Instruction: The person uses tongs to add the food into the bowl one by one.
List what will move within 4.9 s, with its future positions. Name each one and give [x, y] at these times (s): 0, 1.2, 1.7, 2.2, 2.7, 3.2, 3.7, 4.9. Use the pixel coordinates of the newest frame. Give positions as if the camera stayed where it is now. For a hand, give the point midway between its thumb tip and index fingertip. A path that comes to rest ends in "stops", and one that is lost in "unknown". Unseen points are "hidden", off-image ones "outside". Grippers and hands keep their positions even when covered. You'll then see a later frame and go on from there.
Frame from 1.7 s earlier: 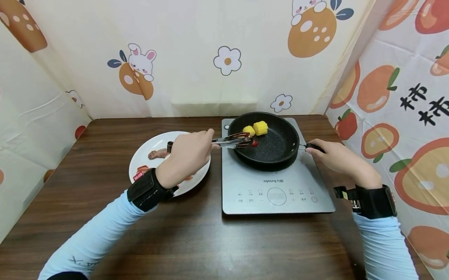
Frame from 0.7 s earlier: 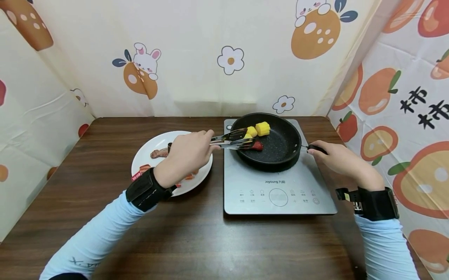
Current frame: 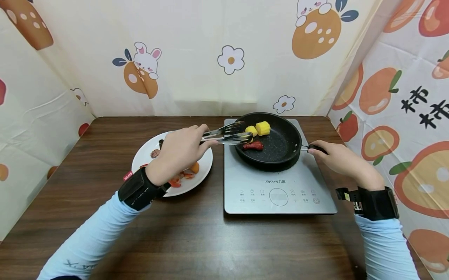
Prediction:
metal tongs: [210, 137] [135, 145] [125, 152] [128, 153] [128, 152] [128, 152] [128, 151] [124, 149]
pinkish marbled meat slice: [156, 154] [156, 154] [156, 154] [156, 154] [162, 152] [162, 152] [163, 150] [163, 147]
left hand: [211, 140] [137, 146] [128, 153] [131, 154] [130, 154] [129, 154] [128, 152] [125, 150]

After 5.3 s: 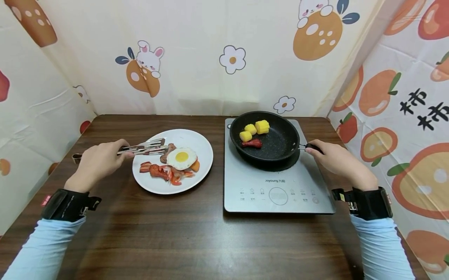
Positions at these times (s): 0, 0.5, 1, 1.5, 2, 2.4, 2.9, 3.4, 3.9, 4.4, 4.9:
metal tongs: [126, 150] [135, 152] [140, 150] [141, 148] [145, 138] [159, 130] [197, 123] [230, 130] [241, 134] [240, 134] [234, 134]
pinkish marbled meat slice: [168, 153] [170, 152] [174, 147] [177, 144] [181, 134] [198, 126] [236, 121] [266, 134] [270, 141] [270, 146] [270, 146]
left hand: [127, 152] [138, 153] [142, 153] [144, 150] [145, 142] [161, 132] [200, 125] [234, 131] [243, 136] [239, 137] [235, 138]

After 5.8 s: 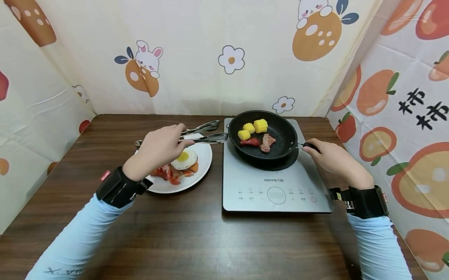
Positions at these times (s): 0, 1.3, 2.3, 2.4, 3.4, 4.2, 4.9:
metal tongs: [185, 137] [144, 161] [142, 161] [143, 162] [157, 138] [215, 129] [241, 134]
fried egg: [185, 159] [185, 159] [184, 157] [185, 157] [203, 133] [254, 132] [275, 138]
left hand: [187, 140] [146, 165] [143, 166] [143, 165] [160, 141] [215, 133] [240, 136]

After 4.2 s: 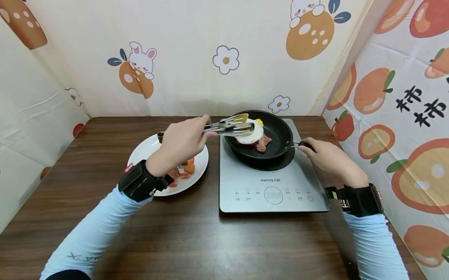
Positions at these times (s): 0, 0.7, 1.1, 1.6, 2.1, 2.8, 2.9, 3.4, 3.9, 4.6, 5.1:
metal tongs: [210, 130] [236, 134] [241, 135] [245, 136] [245, 137] [238, 135] [236, 135] [214, 134] [173, 143] [140, 164] [146, 163]
fried egg: [249, 131] [270, 138] [272, 139] [272, 142] [268, 142] stops
left hand: [210, 133] [236, 136] [242, 135] [246, 135] [245, 140] [238, 139] [235, 140] [213, 139] [175, 148] [144, 166] [148, 166]

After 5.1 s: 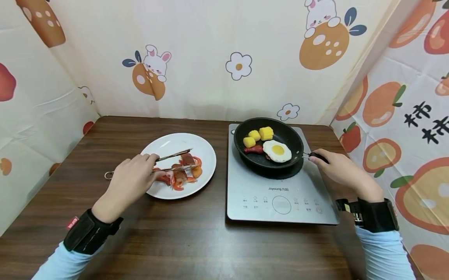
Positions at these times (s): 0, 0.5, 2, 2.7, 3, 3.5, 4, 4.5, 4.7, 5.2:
metal tongs: [156, 165] [155, 161] [151, 156] [176, 145] [192, 143] [208, 144] [224, 148] [242, 148] stops
reddish-brown meat slab: [187, 159] [185, 153] [183, 139] [210, 129] [227, 128] [243, 131] [256, 137] [268, 141] [268, 141] [267, 149]
left hand: [158, 168] [152, 164] [152, 158] [179, 148] [195, 145] [210, 149] [225, 150] [242, 151] stops

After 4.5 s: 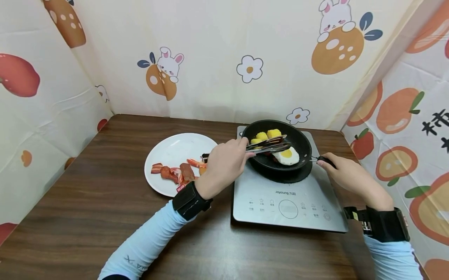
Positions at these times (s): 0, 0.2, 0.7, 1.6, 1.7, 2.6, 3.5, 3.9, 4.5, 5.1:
metal tongs: [250, 149] [252, 149] [251, 153] [237, 152] [233, 153] [176, 157] [170, 158] [172, 158] [170, 158] [167, 152]
orange and white shrimp: [197, 163] [197, 163] [197, 163] [197, 163] [197, 163] [197, 163] [197, 163] [202, 155] [202, 153] [201, 144]
left hand: [249, 152] [251, 151] [250, 154] [238, 153] [233, 153] [177, 160] [171, 159] [172, 160] [171, 160] [168, 154]

